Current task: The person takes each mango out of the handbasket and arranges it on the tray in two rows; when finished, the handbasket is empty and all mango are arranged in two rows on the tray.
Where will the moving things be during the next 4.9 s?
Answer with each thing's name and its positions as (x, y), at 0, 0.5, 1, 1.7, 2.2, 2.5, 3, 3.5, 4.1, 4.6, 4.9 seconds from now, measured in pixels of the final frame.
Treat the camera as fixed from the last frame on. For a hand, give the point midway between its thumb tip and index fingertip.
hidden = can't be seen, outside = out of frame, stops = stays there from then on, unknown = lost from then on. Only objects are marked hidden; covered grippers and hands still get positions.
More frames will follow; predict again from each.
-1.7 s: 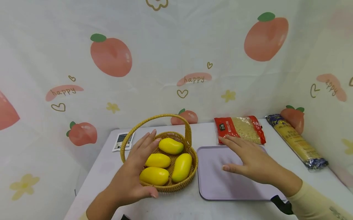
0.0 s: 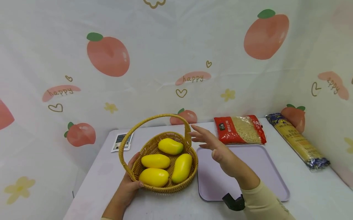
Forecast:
yellow mango: (154, 177) (154, 177) (154, 177) (152, 178) (152, 177) (151, 177) (152, 169) (166, 163) (188, 157) (211, 148) (216, 146)
right hand: (199, 137) (176, 146) (153, 156) (148, 176) (148, 177) (148, 178) (151, 170) (166, 163) (187, 157) (210, 149) (215, 147)

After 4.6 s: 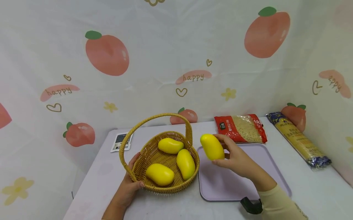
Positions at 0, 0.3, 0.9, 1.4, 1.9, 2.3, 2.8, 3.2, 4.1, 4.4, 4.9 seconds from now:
yellow mango: (212, 148) (218, 146) (223, 154) stops
right hand: (211, 149) (216, 146) (222, 155) (222, 155) (221, 154) (221, 155) (221, 147) (223, 135) (217, 139) (211, 142) (200, 147)

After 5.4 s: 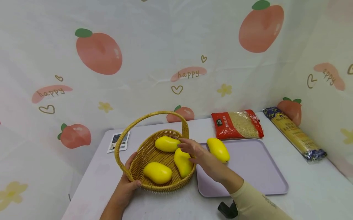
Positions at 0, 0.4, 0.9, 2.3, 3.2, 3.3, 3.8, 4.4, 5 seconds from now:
yellow mango: (183, 162) (179, 165) (173, 168) (170, 168) (168, 162) (169, 162) (182, 167) (206, 155) (229, 137)
right hand: (183, 143) (168, 149) (163, 164) (163, 167) (165, 160) (166, 160) (178, 165) (204, 153) (229, 134)

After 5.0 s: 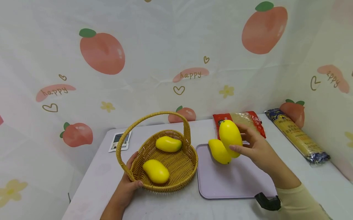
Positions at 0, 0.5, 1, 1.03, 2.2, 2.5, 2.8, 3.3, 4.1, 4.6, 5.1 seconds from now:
yellow mango: (231, 138) (241, 133) (246, 135) (246, 136) (241, 146) stops
right hand: (230, 135) (241, 129) (245, 131) (245, 131) (244, 144) (244, 145) (244, 144) (248, 136) (254, 123) (250, 123) (244, 126)

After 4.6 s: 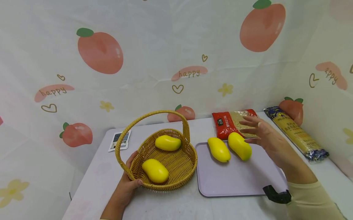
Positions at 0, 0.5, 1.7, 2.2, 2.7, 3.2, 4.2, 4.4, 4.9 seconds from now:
right hand: (248, 121) (242, 124) (215, 140) (200, 152) (183, 158) (167, 151) (148, 174) (148, 176) (151, 177)

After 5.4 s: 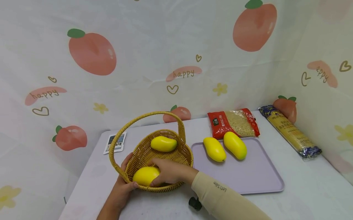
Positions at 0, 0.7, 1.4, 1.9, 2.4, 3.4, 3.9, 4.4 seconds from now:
yellow mango: (147, 176) (146, 165) (152, 158) (164, 165) (181, 170) (215, 164) (217, 177) (219, 178)
right hand: (146, 178) (146, 167) (151, 159) (163, 164) (181, 170) (215, 166) (216, 178) (217, 177)

